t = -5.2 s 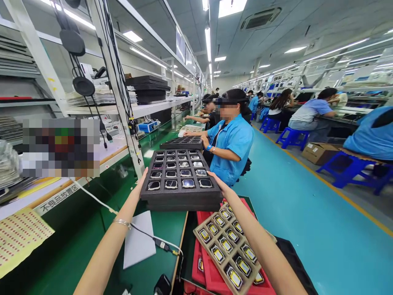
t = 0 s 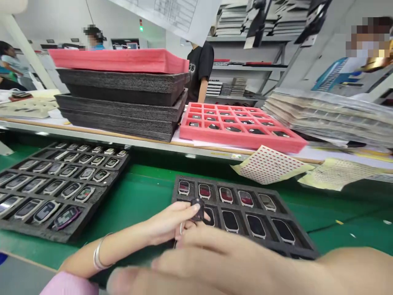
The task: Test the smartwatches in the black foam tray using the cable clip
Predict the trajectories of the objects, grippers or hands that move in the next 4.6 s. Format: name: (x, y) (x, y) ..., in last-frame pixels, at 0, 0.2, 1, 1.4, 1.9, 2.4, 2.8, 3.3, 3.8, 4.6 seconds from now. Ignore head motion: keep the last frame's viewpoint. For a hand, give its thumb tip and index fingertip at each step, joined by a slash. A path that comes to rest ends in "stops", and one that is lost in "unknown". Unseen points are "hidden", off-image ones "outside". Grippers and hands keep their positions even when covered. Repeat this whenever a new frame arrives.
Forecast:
black charging clip with white cable: (242, 247) (204, 218) (188, 197) (187, 197) hidden hidden hidden hidden hidden hidden
silver-cased smartwatch: (184, 188) (184, 188) (185, 188) (192, 193) (191, 201) (191, 204) stops

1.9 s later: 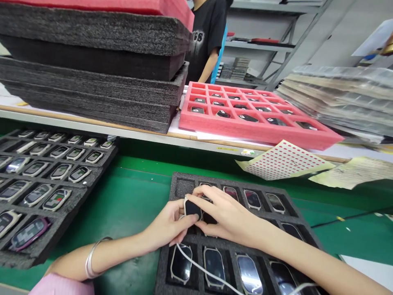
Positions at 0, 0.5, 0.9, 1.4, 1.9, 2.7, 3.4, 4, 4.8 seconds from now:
silver-cased smartwatch: (193, 209) (193, 213) (192, 214) (193, 213) (194, 216) (193, 220) (192, 216) (192, 224) (199, 217)
left hand: (202, 213)/(197, 215) (201, 219)/(197, 219) (202, 220)/(198, 216) (203, 218)/(200, 214) (204, 222)/(202, 222) (203, 226)/(204, 222) (202, 225)/(197, 223) (203, 234)/(202, 231) (207, 236)/(207, 216)
right hand: (199, 216)/(187, 203) (198, 222)/(186, 203) (196, 221)/(186, 205) (194, 223)/(188, 203) (200, 223)/(189, 208) (203, 223)/(192, 208) (194, 225)/(189, 208) (202, 229)/(189, 213) (199, 227)/(195, 207)

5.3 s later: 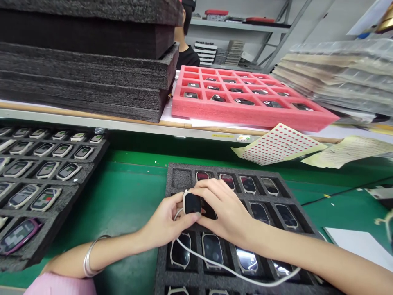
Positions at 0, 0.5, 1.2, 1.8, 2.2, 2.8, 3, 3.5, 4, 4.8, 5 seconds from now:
black charging clip with white cable: hidden hidden hidden (190, 199) (207, 218) (210, 214) hidden hidden hidden (216, 222) (218, 227)
silver-cased smartwatch: (192, 204) (190, 210) (191, 215) (198, 182) (184, 180) stops
silver-cased smartwatch: (203, 176) (203, 176) (203, 176) (204, 179) (204, 180) (218, 201) (220, 219) (218, 221) (222, 229) (229, 198) (209, 187)
left hand: (200, 215)/(201, 203) (199, 218)/(201, 212) (200, 225)/(202, 224) (210, 230)/(201, 203) (222, 245)/(216, 227) (226, 235)/(220, 218) (232, 242)/(224, 223) (229, 229)/(223, 218) (228, 232)/(225, 224) (240, 261)/(225, 223) (236, 261)/(228, 237)
right hand: (193, 210)/(191, 195) (199, 229)/(185, 199) (204, 222)/(189, 206) (193, 193)/(190, 176) (201, 184)/(197, 178) (216, 208)/(206, 188) (220, 228)/(207, 208) (216, 226)/(204, 210) (217, 229)/(204, 208) (217, 206)/(209, 182) (208, 190)/(202, 171)

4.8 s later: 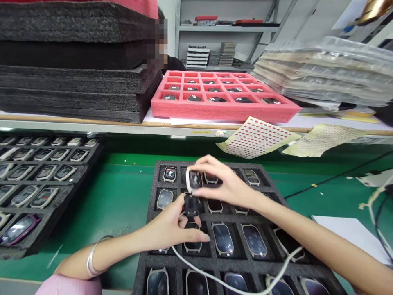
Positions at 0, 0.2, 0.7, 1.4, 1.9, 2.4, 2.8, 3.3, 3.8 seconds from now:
black charging clip with white cable: (192, 206) (194, 210) (202, 214) hidden hidden hidden hidden hidden hidden
silver-cased smartwatch: (194, 179) (187, 175) stops
silver-cased smartwatch: (211, 177) (211, 176) (212, 175) (198, 216) (199, 217) (199, 218) (197, 212) (199, 214) (199, 218)
left hand: (209, 236)/(202, 207) (206, 236)/(203, 218) (218, 235)/(214, 217) (211, 224)/(209, 220) (211, 225)/(212, 218) (212, 228)/(211, 222) (199, 208)/(195, 221) (208, 219)/(203, 223) (209, 225)/(210, 219)
right hand: (193, 192)/(186, 171) (190, 181)/(186, 164) (211, 182)/(206, 170) (198, 224)/(190, 204) (199, 230)/(192, 204) (201, 237)/(191, 203) (198, 220)/(189, 199) (201, 229)/(189, 198) (199, 232)/(192, 203)

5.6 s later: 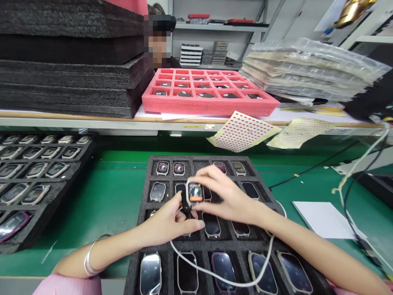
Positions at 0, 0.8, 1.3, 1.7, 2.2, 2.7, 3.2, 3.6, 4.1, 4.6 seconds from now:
black charging clip with white cable: (185, 201) (191, 200) hidden hidden hidden hidden hidden (194, 208) (197, 209) (194, 206)
silver-cased smartwatch: (195, 192) (201, 168) stops
silver-cased smartwatch: (220, 167) (222, 168) (190, 198) (187, 200) (189, 204) (190, 206) (189, 206) (215, 165) (223, 169) (223, 169)
left hand: (203, 220)/(199, 202) (203, 219)/(199, 207) (204, 214)/(200, 200) (197, 202)/(195, 202) (198, 206)/(197, 205) (198, 208)/(200, 201) (199, 211)/(200, 207) (206, 230)/(199, 218) (207, 231)/(202, 219) (205, 225)/(198, 212)
right hand: (196, 201)/(189, 180) (220, 171)/(218, 165) (191, 209)/(187, 193) (188, 208)/(182, 191) (188, 218)/(184, 192) (189, 219)/(184, 194) (188, 219)/(185, 197) (213, 175)/(210, 160) (244, 174)/(237, 166) (239, 174)/(240, 166)

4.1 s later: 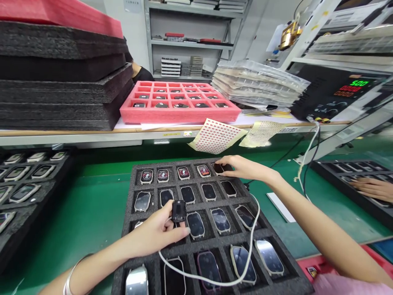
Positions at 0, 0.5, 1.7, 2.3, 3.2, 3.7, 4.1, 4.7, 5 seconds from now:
silver-cased smartwatch: (219, 168) (220, 166) (167, 201) (172, 205) (173, 211) (197, 186) (225, 169) (220, 167) (220, 167)
silver-cased smartwatch: (228, 188) (228, 188) (228, 188) (228, 188) (228, 188) (228, 188) (228, 188) (232, 187) (218, 194)
left hand: (188, 229)/(184, 220) (186, 224)/(180, 214) (179, 205)/(176, 202) (182, 209)/(182, 207) (182, 216)/(179, 211) (189, 235)/(187, 216) (194, 227)/(197, 219) (193, 229)/(192, 220) (192, 234)/(192, 216)
right hand: (220, 172)/(215, 166) (216, 173)/(217, 165) (166, 214)/(166, 194) (171, 221)/(170, 197) (172, 225)/(171, 200) (196, 198)/(193, 177) (228, 174)/(221, 166) (230, 193)/(225, 183) (223, 209)/(210, 184)

